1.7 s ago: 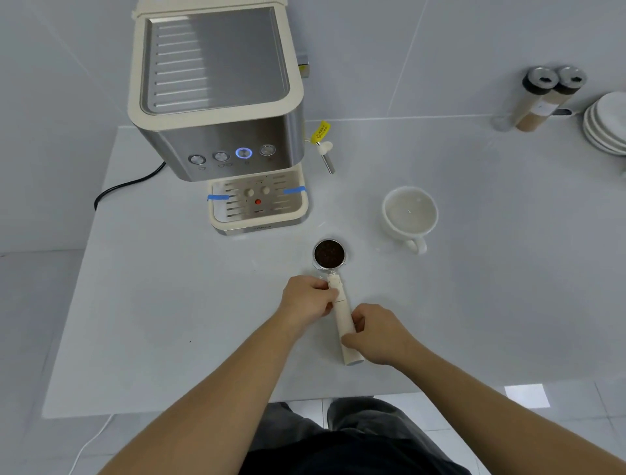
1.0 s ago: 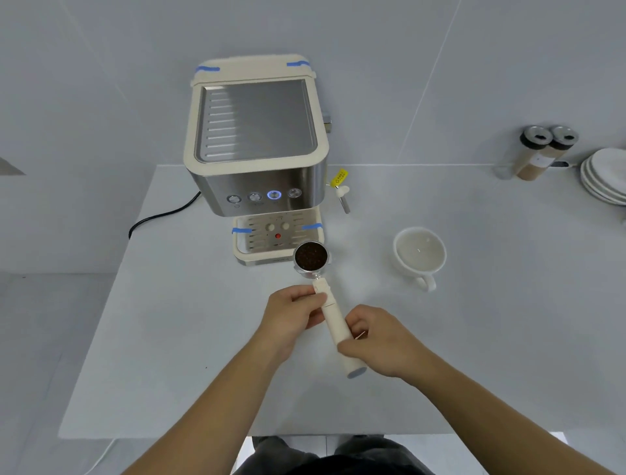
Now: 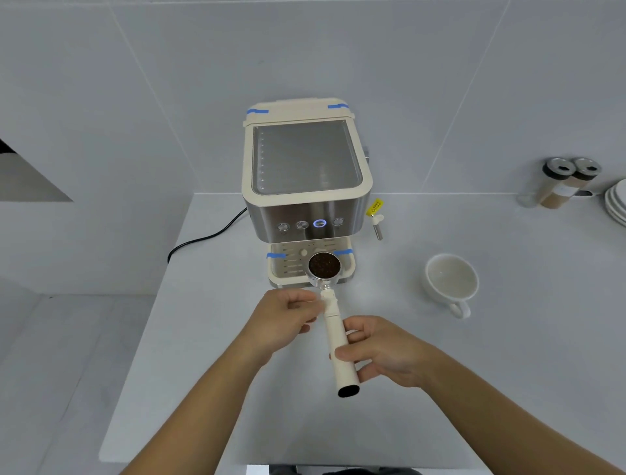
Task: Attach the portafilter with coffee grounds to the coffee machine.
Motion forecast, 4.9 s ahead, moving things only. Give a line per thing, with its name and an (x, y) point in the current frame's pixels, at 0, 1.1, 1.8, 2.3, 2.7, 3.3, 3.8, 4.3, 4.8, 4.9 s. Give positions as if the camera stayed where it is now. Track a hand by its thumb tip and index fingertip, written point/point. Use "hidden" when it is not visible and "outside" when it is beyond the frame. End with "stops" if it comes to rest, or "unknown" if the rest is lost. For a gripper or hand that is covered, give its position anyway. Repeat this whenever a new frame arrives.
portafilter with cream handle: (334, 321) (311, 285) (291, 262) (279, 259) (275, 258) (258, 250) (279, 259) (311, 264) stops
left hand: (322, 303)/(322, 299) (326, 181)/(327, 150) (328, 180)/(330, 150) (328, 180)/(329, 149) (327, 180)/(329, 150) (328, 181)/(329, 149) (328, 181)/(329, 150) (325, 182)/(328, 152) stops
right hand: (337, 357)/(329, 336) (301, 309)/(300, 292) (273, 279)/(277, 265) (257, 272)/(267, 257) (254, 268)/(266, 254) (236, 250)/(257, 241) (257, 274)/(268, 254) (294, 285)/(296, 264) (299, 289)/(298, 276) (300, 288)/(299, 275)

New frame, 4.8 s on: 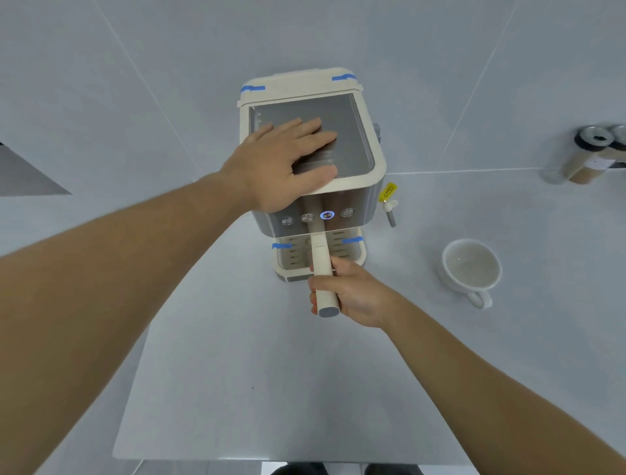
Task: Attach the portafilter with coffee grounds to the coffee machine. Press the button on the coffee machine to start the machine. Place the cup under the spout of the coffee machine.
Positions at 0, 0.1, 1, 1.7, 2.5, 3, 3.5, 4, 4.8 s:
left hand: (330, 167)/(331, 132) (328, 168)/(330, 133) (302, 195)/(299, 188) (280, 226)/(279, 164) (274, 208)/(279, 168) (275, 208)/(279, 166) (413, 280)/(410, 250) (461, 280)/(467, 284) (456, 280)/(467, 281)
right hand: (307, 285)/(305, 270) (307, 284)/(306, 270) (367, 244)/(363, 241) (335, 223)/(331, 169) (328, 212)/(332, 169) (340, 213)/(334, 168) (489, 247)/(489, 216) (496, 297)/(492, 301) (481, 299)/(479, 307)

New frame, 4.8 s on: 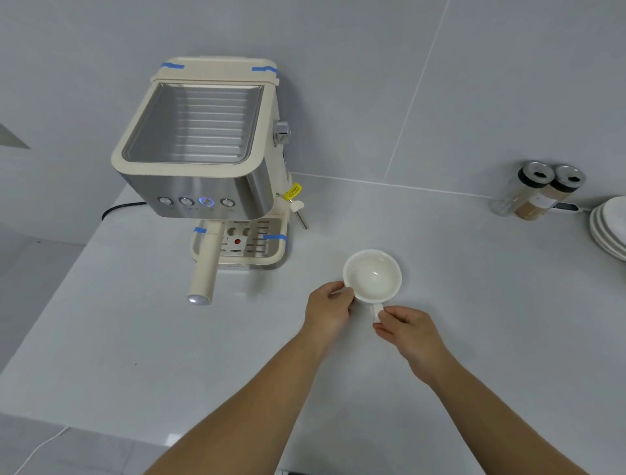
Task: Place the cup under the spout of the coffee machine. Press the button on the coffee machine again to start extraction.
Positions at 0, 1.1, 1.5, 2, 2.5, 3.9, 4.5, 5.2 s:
white cup: (373, 278) (248, 244) (243, 235) (242, 234) (242, 234) (221, 235) stops
left hand: (353, 293)/(360, 295) (257, 271)/(247, 254) (261, 261)/(251, 244) (259, 261)/(253, 239) (258, 259)/(252, 236) (156, 201)/(153, 150) (162, 212)/(158, 151) (162, 214)/(158, 150)
right hand: (379, 316)/(375, 324) (275, 268)/(269, 271) (267, 259)/(260, 262) (267, 256)/(258, 260) (265, 253)/(255, 253) (218, 185)/(221, 165) (206, 202)/(226, 159) (208, 200)/(228, 160)

